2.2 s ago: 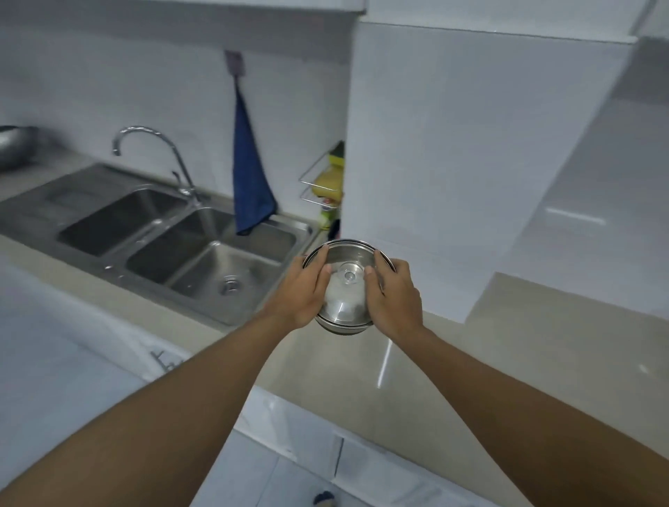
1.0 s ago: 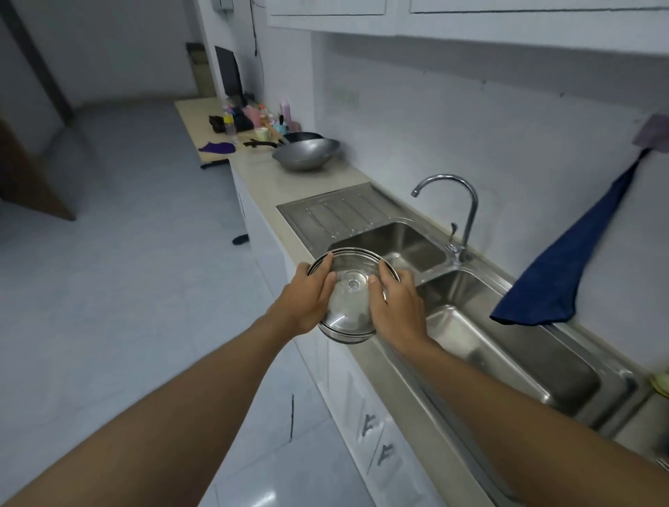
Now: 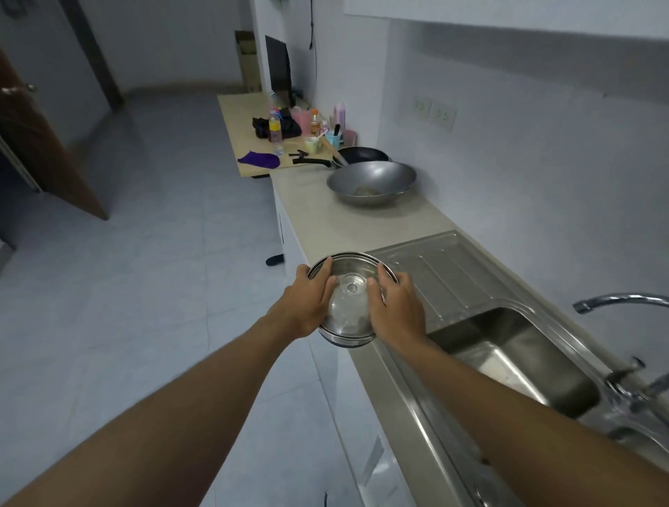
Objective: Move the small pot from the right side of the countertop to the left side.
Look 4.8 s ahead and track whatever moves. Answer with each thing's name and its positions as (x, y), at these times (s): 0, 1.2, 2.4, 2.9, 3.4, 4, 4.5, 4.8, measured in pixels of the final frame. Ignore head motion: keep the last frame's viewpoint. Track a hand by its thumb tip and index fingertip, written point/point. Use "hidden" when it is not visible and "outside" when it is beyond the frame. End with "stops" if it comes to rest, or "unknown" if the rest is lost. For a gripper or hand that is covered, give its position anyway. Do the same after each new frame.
small steel saucepan with black handle: (350, 297) (293, 166) (299, 154) (304, 153) (313, 146) stops
left hand: (333, 275)/(331, 256) (289, 161)/(290, 158) (300, 157)/(305, 156) (307, 161)/(314, 157) (318, 157)/(327, 153) (319, 155)/(330, 150) (338, 138)/(350, 139) (354, 146)/(371, 149)
right hand: (372, 280)/(378, 266) (309, 167)/(315, 166) (312, 162)/(323, 162) (317, 163)/(327, 162) (325, 160)/(336, 160) (328, 157)/(339, 159) (339, 146)/(353, 154) (349, 151)/(371, 166)

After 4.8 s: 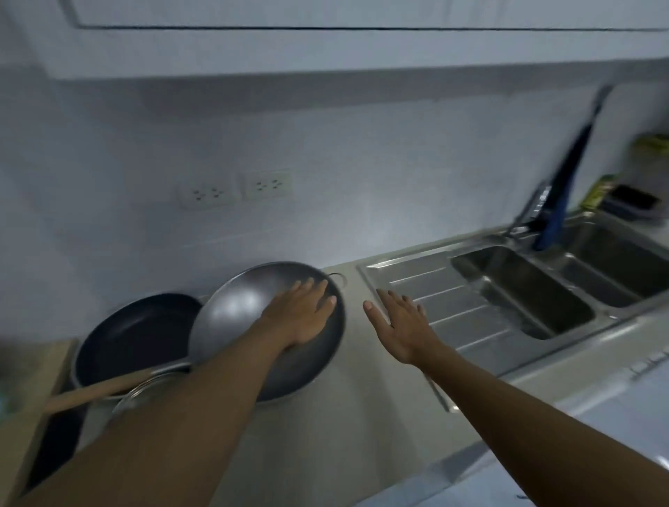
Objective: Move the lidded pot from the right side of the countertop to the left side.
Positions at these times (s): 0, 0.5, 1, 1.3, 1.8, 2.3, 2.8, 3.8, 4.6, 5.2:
left hand: (333, 297)/(324, 279) (599, 302)/(576, 281) outside outside outside outside outside outside outside outside
right hand: (369, 303)/(379, 288) (655, 319)/(644, 307) outside outside outside outside outside outside outside outside

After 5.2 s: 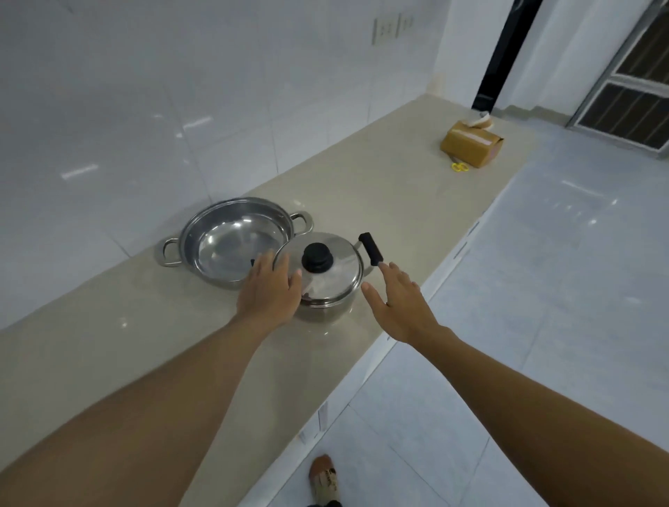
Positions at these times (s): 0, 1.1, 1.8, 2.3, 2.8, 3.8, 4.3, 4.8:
steel lidded pot with black knob: (319, 272) (318, 285) (123, 471) outside hidden hidden hidden hidden
left hand: (296, 270)/(288, 264) (282, 276)/(275, 277) outside unknown
right hand: (366, 284)/(381, 263) (339, 243)/(344, 239) (135, 396)/(155, 369) outside unknown

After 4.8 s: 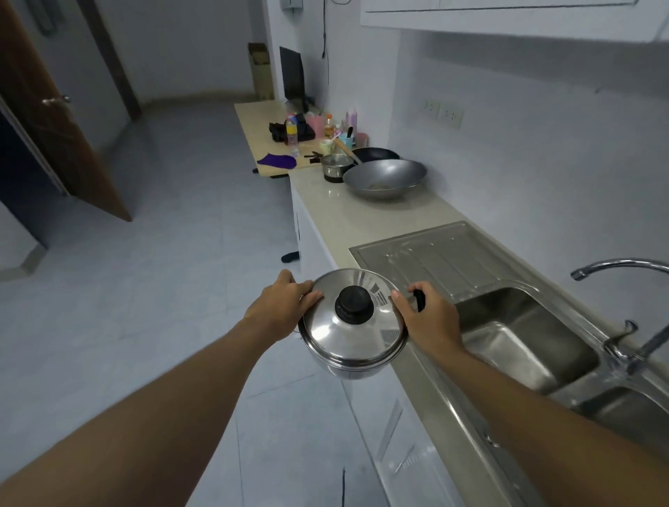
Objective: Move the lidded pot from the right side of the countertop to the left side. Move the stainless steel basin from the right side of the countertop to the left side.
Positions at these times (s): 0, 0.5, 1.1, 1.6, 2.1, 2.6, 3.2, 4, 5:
steel lidded pot with black knob: (353, 320) (321, 252) (309, 200) (307, 184) (315, 177) (319, 173) (320, 170) (320, 170) hidden
left hand: (319, 290)/(314, 291) (295, 229)/(293, 234) (291, 182)/(291, 187) (296, 169)/(295, 173) (308, 164)/(308, 167) (313, 161)/(319, 162) (316, 158)/(324, 163) (334, 147)/(346, 146) (382, 247)/(411, 257)
right hand: (393, 291)/(406, 295) (351, 230)/(361, 234) (333, 184)/(342, 188) (329, 174)/(336, 179) (336, 172)/(338, 175) (333, 170)/(343, 176) (331, 167)/(343, 175) (340, 155)/(357, 165) (364, 253)/(391, 293)

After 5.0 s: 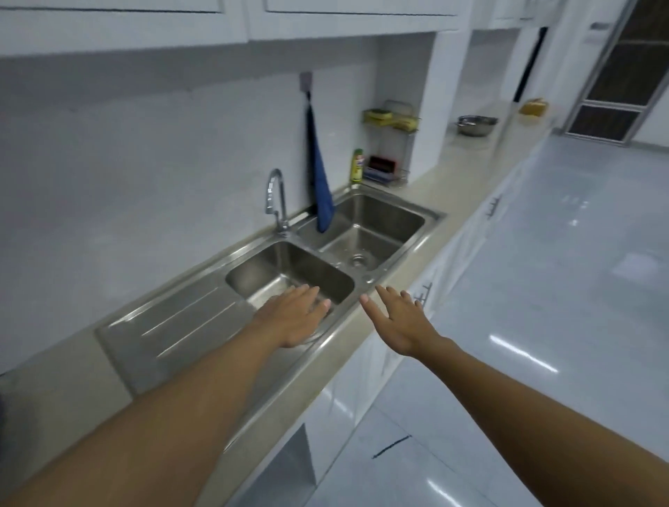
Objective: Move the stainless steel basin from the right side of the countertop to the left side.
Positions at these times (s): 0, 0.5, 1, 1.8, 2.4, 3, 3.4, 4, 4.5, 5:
left hand: (327, 301)/(316, 284) (421, 226)/(412, 219) (474, 195)/(463, 198) (519, 151)/(511, 150) (534, 130)/(526, 131) (548, 121)/(538, 123) (541, 112)/(533, 113) (508, 110)/(501, 115) (494, 118)/(488, 121) (484, 123)/(482, 128)
right hand: (365, 297)/(376, 284) (453, 236)/(463, 238) (504, 202)/(511, 207) (547, 150)/(549, 159) (560, 128)/(561, 137) (571, 120)/(570, 127) (559, 112)/(559, 119) (528, 110)/(527, 116) (506, 115)/(504, 119) (499, 121)/(502, 125)

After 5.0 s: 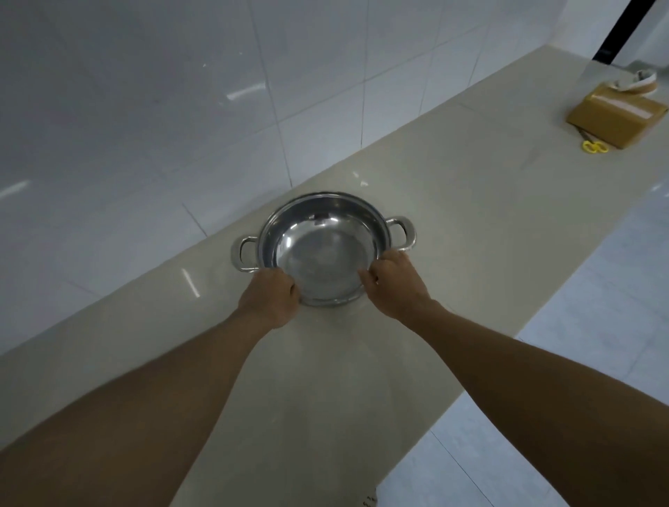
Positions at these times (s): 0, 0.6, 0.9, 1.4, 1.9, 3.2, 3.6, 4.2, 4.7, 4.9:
two-handled stainless steel basin: (324, 249) (330, 278) (330, 281) (327, 301) (258, 372) hidden hidden hidden hidden hidden
left hand: (293, 281)/(285, 297) (274, 304)/(275, 290) (275, 282)/(265, 256) (262, 319)/(250, 285) (152, 445)/(127, 400) unknown
right hand: (366, 270)/(378, 287) (378, 302)/(384, 265) (378, 268)/(396, 232) (378, 299)/(390, 253) (318, 373)/(314, 319) unknown

